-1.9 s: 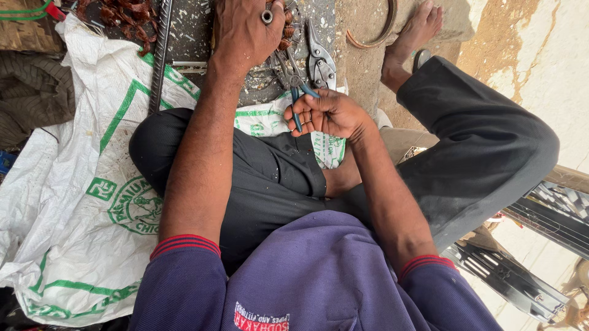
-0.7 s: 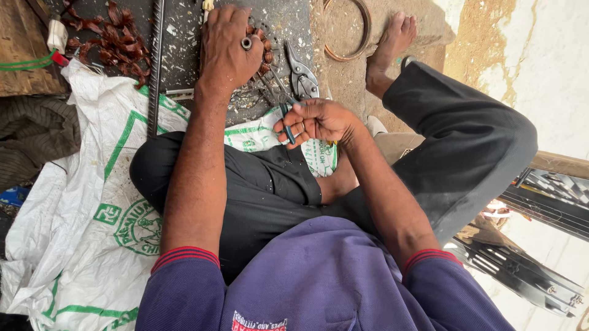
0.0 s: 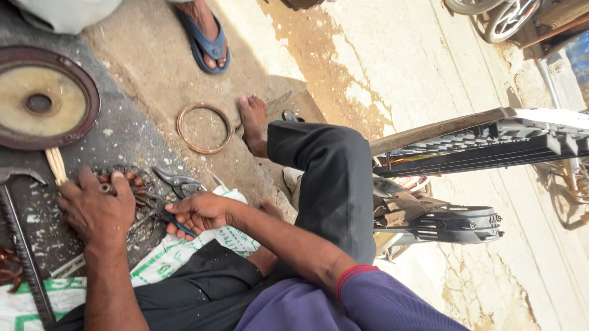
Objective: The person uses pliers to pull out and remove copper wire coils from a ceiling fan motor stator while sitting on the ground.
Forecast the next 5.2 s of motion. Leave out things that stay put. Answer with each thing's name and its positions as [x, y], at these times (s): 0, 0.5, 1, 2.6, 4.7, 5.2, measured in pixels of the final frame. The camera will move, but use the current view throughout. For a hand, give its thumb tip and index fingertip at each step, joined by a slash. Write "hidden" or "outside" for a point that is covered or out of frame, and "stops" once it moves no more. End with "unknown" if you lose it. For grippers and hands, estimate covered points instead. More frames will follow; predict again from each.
blue-handled long-nose pliers: [162, 213] [177, 223] [197, 218] [173, 208] [170, 213] [176, 210]
round fan motor stator with copper coils: [116, 193] [118, 199] [116, 205] hidden hidden hidden
left hand: [120, 184]/[93, 173] [114, 185]/[89, 181] [113, 190]/[82, 179] unknown
right hand: [167, 209]/[180, 223] [186, 245]/[181, 248] [202, 239]/[205, 240] [190, 204]/[186, 226] [180, 221]/[189, 224] [201, 214]/[195, 226]

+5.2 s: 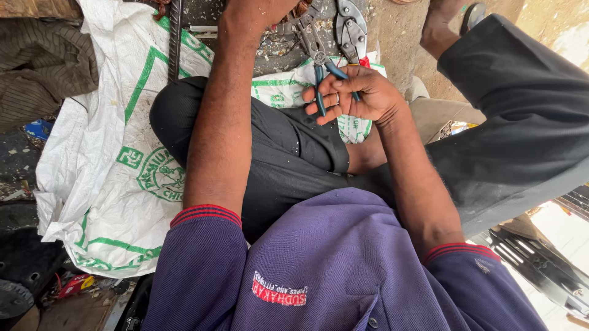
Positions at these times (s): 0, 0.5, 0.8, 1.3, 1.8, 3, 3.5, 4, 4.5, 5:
blue-handled long-nose pliers: [319, 59] [304, 52] [315, 61] [309, 48] [305, 57] [313, 54] [295, 62] [475, 71] [471, 66] [316, 69]
round fan motor stator with copper coils: hidden outside outside outside outside outside [297, 3] [270, 11] outside outside
right hand: [337, 83]/[324, 91] [307, 60]/[309, 81] [315, 83]/[309, 88] [332, 51]/[315, 76] [306, 75]/[308, 87] [298, 66]/[296, 87] [298, 54]/[295, 78] [473, 90]/[447, 88] [461, 77]/[443, 74] [319, 78]/[306, 85]

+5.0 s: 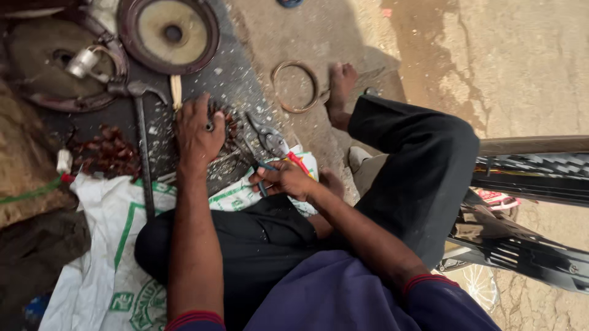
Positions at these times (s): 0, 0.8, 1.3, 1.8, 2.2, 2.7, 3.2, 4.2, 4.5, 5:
blue-handled long-nose pliers: [257, 165] [246, 161] [241, 156] [243, 159] [225, 165] [239, 168] [233, 161] [260, 166] [260, 165] [261, 171]
round fan motor stator with copper coils: [213, 127] [212, 125] [211, 124] [211, 125] [206, 137] [199, 141] stops
left hand: [217, 113]/[203, 95] [213, 113]/[203, 95] [214, 112]/[205, 94] [216, 113]/[214, 96] [210, 123]/[206, 105] [202, 126]/[190, 108] [199, 127]/[187, 110] [203, 128]/[179, 107] [203, 127]/[180, 108] [206, 124]/[185, 104]
right hand: [262, 170]/[255, 179] [263, 157]/[258, 179] [257, 158]/[250, 175] [246, 163]/[250, 176] [225, 177]/[234, 184] [244, 173]/[241, 189] [230, 169]/[240, 180] [262, 182]/[256, 182] stops

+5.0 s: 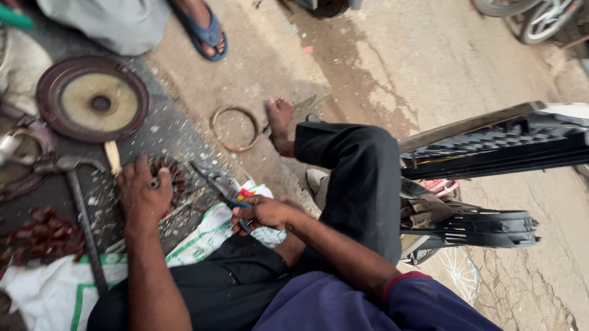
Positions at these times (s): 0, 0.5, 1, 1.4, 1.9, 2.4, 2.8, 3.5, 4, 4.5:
blue-handled long-nose pliers: [232, 202] [210, 190] [202, 189] [205, 207] [207, 190] [237, 186] [205, 192] [191, 193] [240, 166] [229, 170]
round fan motor stator with copper coils: [160, 182] [168, 172] [174, 171] [172, 169] [173, 167] [161, 151] [136, 154] [155, 164] [170, 159] [178, 166]
left hand: [167, 167]/[144, 152] [173, 158]/[150, 141] [175, 161]/[160, 142] [176, 158]/[160, 142] [171, 155]/[155, 141] [136, 144]/[142, 136] [110, 159]/[133, 137] [120, 152]/[150, 129] [170, 147]/[147, 139] [176, 161]/[151, 148]
right hand: [235, 210]/[233, 216] [226, 189]/[223, 205] [213, 182]/[225, 198] [222, 211]/[219, 223] [203, 201]/[216, 210] [238, 198]/[236, 201] [211, 203]/[214, 211] [209, 195]/[227, 215] [230, 177]/[239, 179] [119, 198]/[116, 180]

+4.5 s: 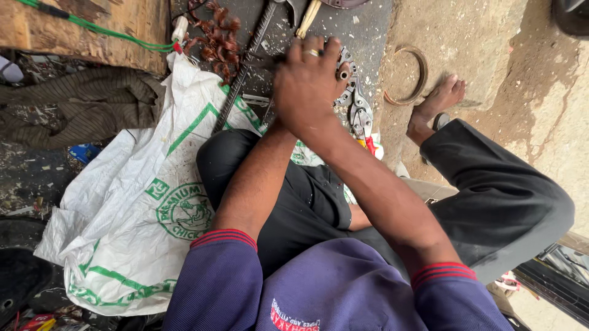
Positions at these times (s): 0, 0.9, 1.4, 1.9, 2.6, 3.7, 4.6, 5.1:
blue-handled long-nose pliers: [369, 115] [348, 108] [341, 105] [356, 100] [317, 91] [360, 111] [363, 124] [288, 67]
round fan motor stator with copper coils: [335, 75] [322, 35] [323, 38] [350, 45] [341, 72] [327, 39] [329, 62] [336, 62]
small copper wire coil: hidden hidden [328, 69] [352, 84] [290, 63] hidden hidden hidden
small copper wire coil: hidden hidden hidden hidden hidden [339, 68] [285, 50] [255, 39]
left hand: [338, 69]/[332, 41] [300, 20]/[332, 23] [301, 16]/[340, 19] [343, 25]/[365, 40] [345, 80]/[327, 34] [311, 18]/[350, 27] [342, 46]/[334, 30] [346, 81]/[334, 43]
right hand: [286, 64]/[296, 46] [345, 127]/[337, 129] [340, 123]/[330, 126] [368, 116]/[356, 141] [327, 116]/[331, 114] [354, 127]/[349, 134] [358, 133]/[370, 141] [302, 90]/[305, 80]

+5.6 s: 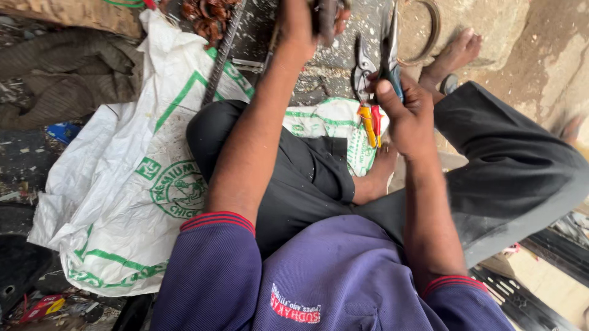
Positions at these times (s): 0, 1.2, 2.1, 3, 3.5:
blue-handled long-nose pliers: [390, 66] [326, 99] hidden [370, 81] [371, 87]
round fan motor stator with copper coils: [326, 14] [319, 28] [322, 43] [330, 9] [344, 7]
left hand: outside [338, 20]/outside [342, 39]/[319, 3] outside outside
right hand: [379, 81]/[371, 77] [322, 117]/[329, 118] [303, 34]/[319, 15] [365, 93]/[354, 99] [370, 109]/[364, 116]

